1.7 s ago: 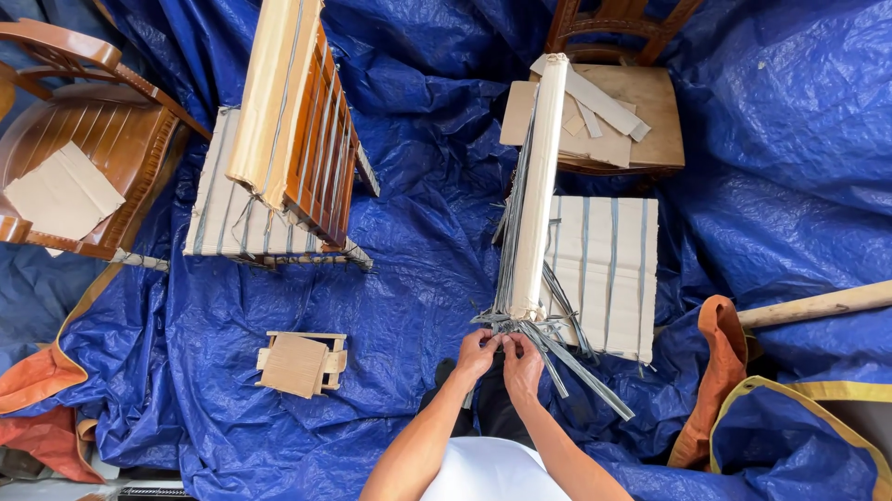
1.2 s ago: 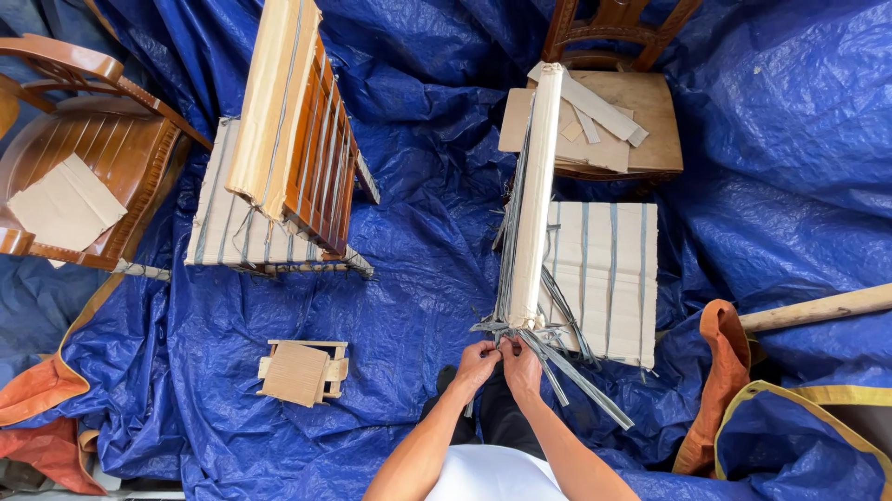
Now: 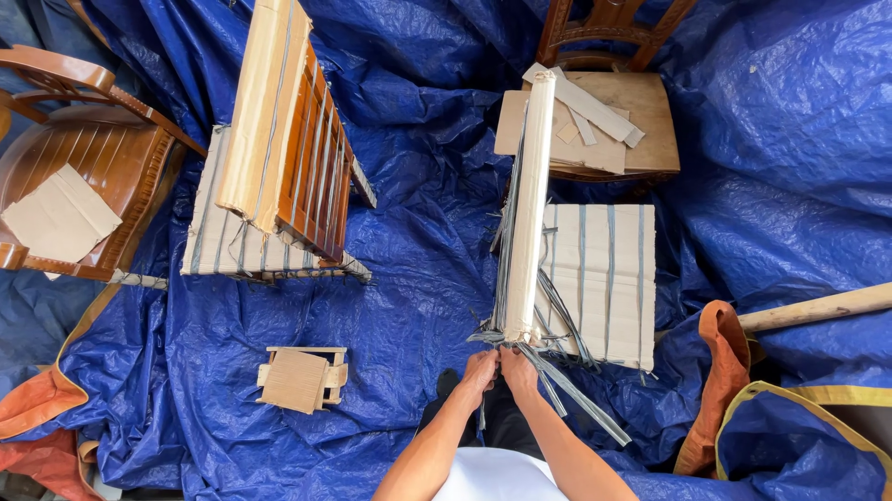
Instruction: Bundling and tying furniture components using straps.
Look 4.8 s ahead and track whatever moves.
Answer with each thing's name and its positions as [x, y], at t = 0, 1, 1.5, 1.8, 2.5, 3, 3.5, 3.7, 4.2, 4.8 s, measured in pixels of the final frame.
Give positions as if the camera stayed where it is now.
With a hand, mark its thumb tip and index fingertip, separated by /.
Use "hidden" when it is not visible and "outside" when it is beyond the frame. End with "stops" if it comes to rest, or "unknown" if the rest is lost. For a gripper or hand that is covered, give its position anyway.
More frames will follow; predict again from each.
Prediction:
left hand: [497, 351]/[500, 362] [494, 348]/[496, 358] [497, 350]/[495, 361] [495, 351]/[491, 362] [500, 355]/[491, 359] [480, 330]/[469, 334] [486, 342]/[492, 332] [486, 340]/[492, 333] [484, 338]/[490, 333] [497, 344]/[492, 343]
right hand: [501, 346]/[507, 354] [504, 348]/[499, 355] [508, 350]/[504, 356] [511, 353]/[506, 353] [532, 352]/[526, 354] [559, 344]/[555, 347] [500, 359]/[501, 364] [513, 346]/[523, 329] [514, 346]/[521, 332] [505, 357]/[501, 367]

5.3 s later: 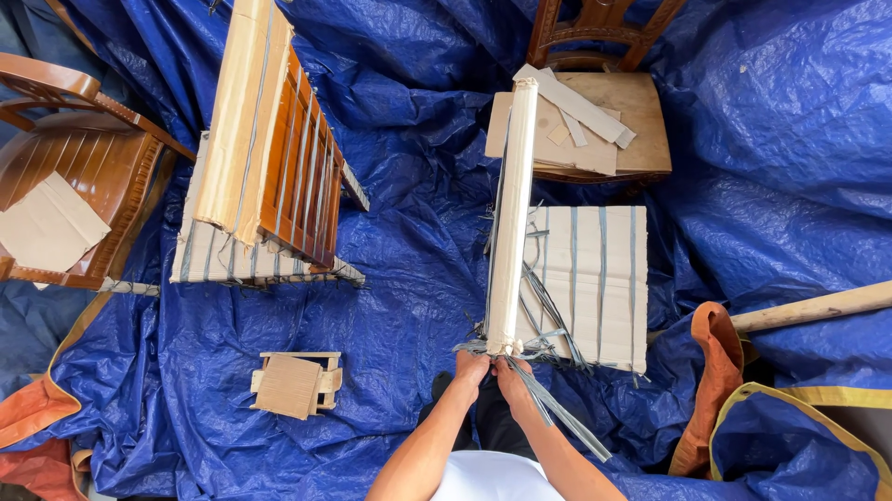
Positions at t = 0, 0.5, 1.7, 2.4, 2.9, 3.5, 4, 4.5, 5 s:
left hand: [496, 350]/[494, 350] [493, 350]/[490, 352] [491, 346]/[484, 343] [495, 342]/[483, 341] [480, 347]/[483, 346] [476, 342]/[475, 340] [473, 343]/[473, 339] [471, 351]/[469, 341] [435, 410]/[432, 409]
right hand: [498, 357]/[491, 361] [499, 354]/[496, 360] [498, 341]/[495, 346] [498, 340]/[491, 343] [502, 343]/[498, 344] [507, 346]/[503, 345] [515, 350]/[519, 350] [535, 363]/[529, 368] [559, 420]/[553, 422]

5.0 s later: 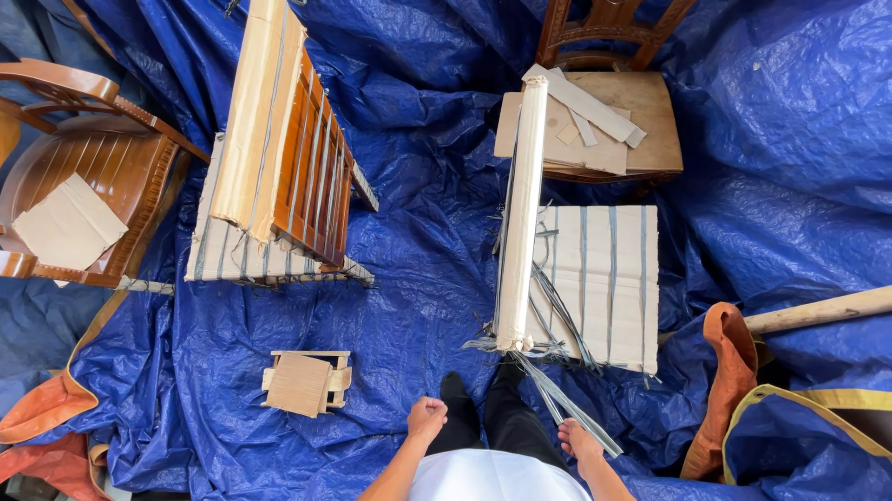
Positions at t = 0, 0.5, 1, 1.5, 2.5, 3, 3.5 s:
bunch of grey plastic straps: [560, 306] [560, 306] [560, 306] [560, 306] [560, 306] [552, 277] [538, 269]
left hand: [445, 405]/[441, 405] [426, 407]/[424, 407] [428, 411]/[427, 411] [411, 415]/[423, 409] [450, 393]/[450, 392] [458, 435]/[457, 427] [480, 432]/[480, 426]
right hand: [569, 418]/[563, 420] [552, 400]/[546, 401] [564, 420]/[557, 422] [557, 417]/[549, 418] [579, 395]/[573, 396] [567, 330]/[566, 331] [547, 334]/[552, 325]

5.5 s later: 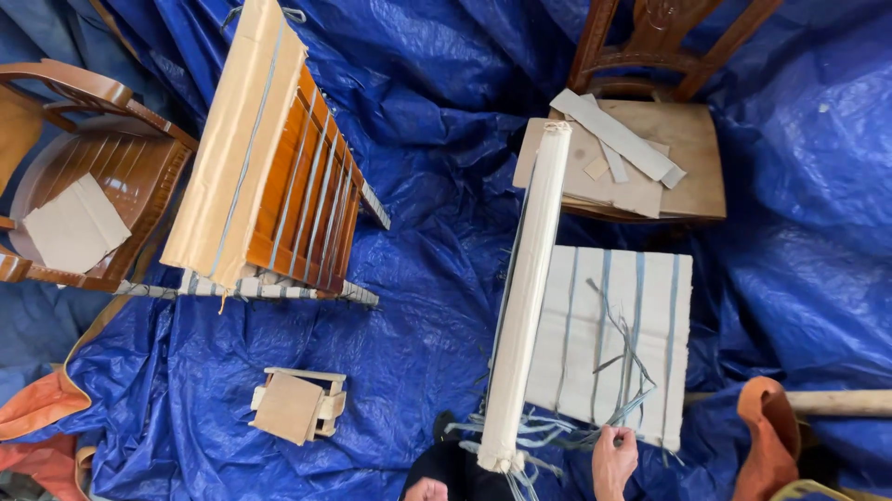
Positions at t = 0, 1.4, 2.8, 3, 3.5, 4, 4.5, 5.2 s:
bunch of grey plastic straps: [627, 355] [558, 346] [562, 266] [561, 269] [532, 307] stops
grey plastic tying strap: hidden hidden hidden hidden [468, 240] [153, 245] [200, 178] [328, 37]
left hand: [449, 482]/[445, 485] [222, 301]/[234, 306] [501, 187]/[512, 203] [490, 163]/[496, 178] [281, 183]/[286, 187] [60, 202]/[64, 138] [146, 149]/[155, 164] [295, 19]/[292, 30]

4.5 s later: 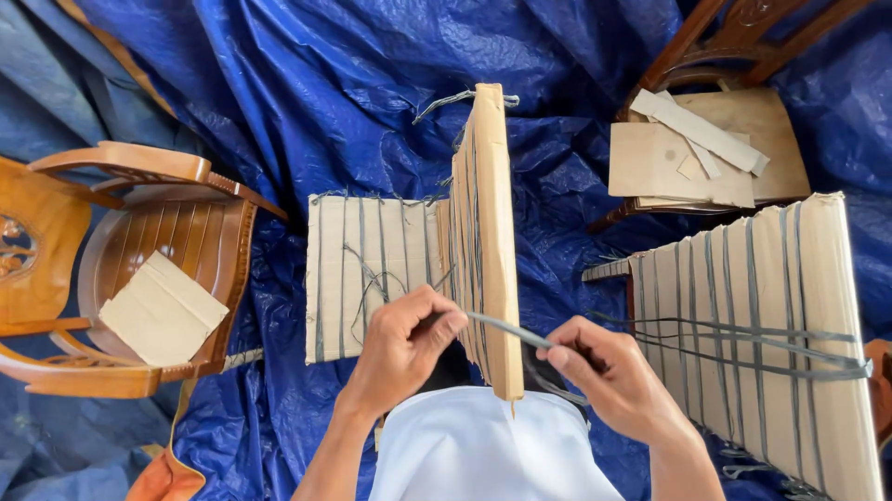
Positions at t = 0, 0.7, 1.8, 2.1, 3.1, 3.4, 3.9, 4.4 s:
grey plastic tying strap: [505, 327] [474, 94] [456, 247] [460, 271] [479, 375] [479, 389] [488, 399] [494, 411]
left hand: [464, 316]/[459, 323] [440, 80]/[434, 91] [456, 243]/[455, 242] [455, 264]/[456, 260] [470, 375]/[468, 369] [477, 394]/[476, 401] [486, 405]/[492, 407] [491, 404]/[493, 399]
right hand: [553, 351]/[549, 358] [506, 104]/[500, 115] [483, 252]/[487, 243] [483, 272]/[488, 259] [510, 371]/[506, 358] [515, 387]/[512, 380] [514, 424]/[515, 423] [508, 456]/[513, 458]

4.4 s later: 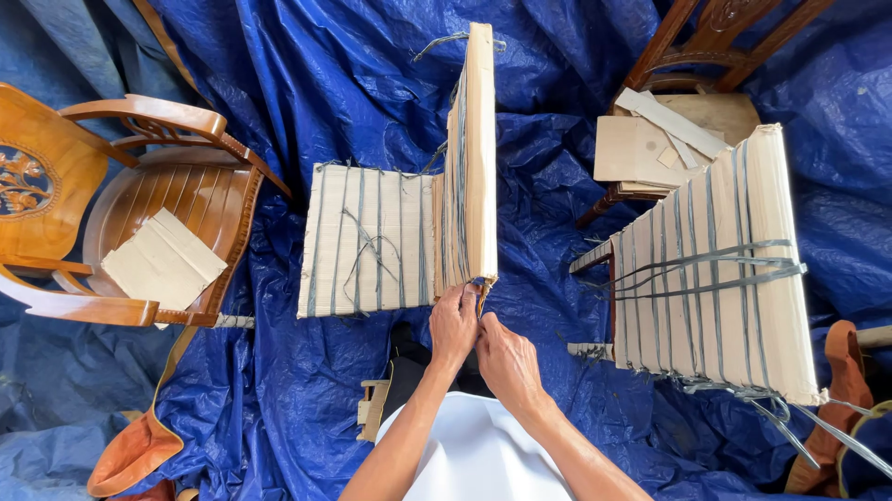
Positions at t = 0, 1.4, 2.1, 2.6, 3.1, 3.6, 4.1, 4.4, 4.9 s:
grey plastic tying strap: [474, 295] [472, 295] [469, 306] [472, 319] [473, 320] [471, 310] [473, 306] stops
left hand: [471, 287]/[474, 291] [476, 298]/[481, 309] [465, 308]/[468, 332] [465, 316]/[470, 338] [465, 311]/[470, 336] [479, 299]/[493, 313] [491, 300]/[493, 324] [485, 302]/[488, 325] [474, 304]/[484, 329]
right hand: [484, 336]/[489, 335] [491, 315]/[481, 294] [488, 311]/[484, 302] [492, 315]/[490, 305] [489, 319]/[488, 307] [481, 337]/[478, 327] [507, 328]/[498, 314] [494, 314]/[482, 294] [486, 308]/[484, 297]

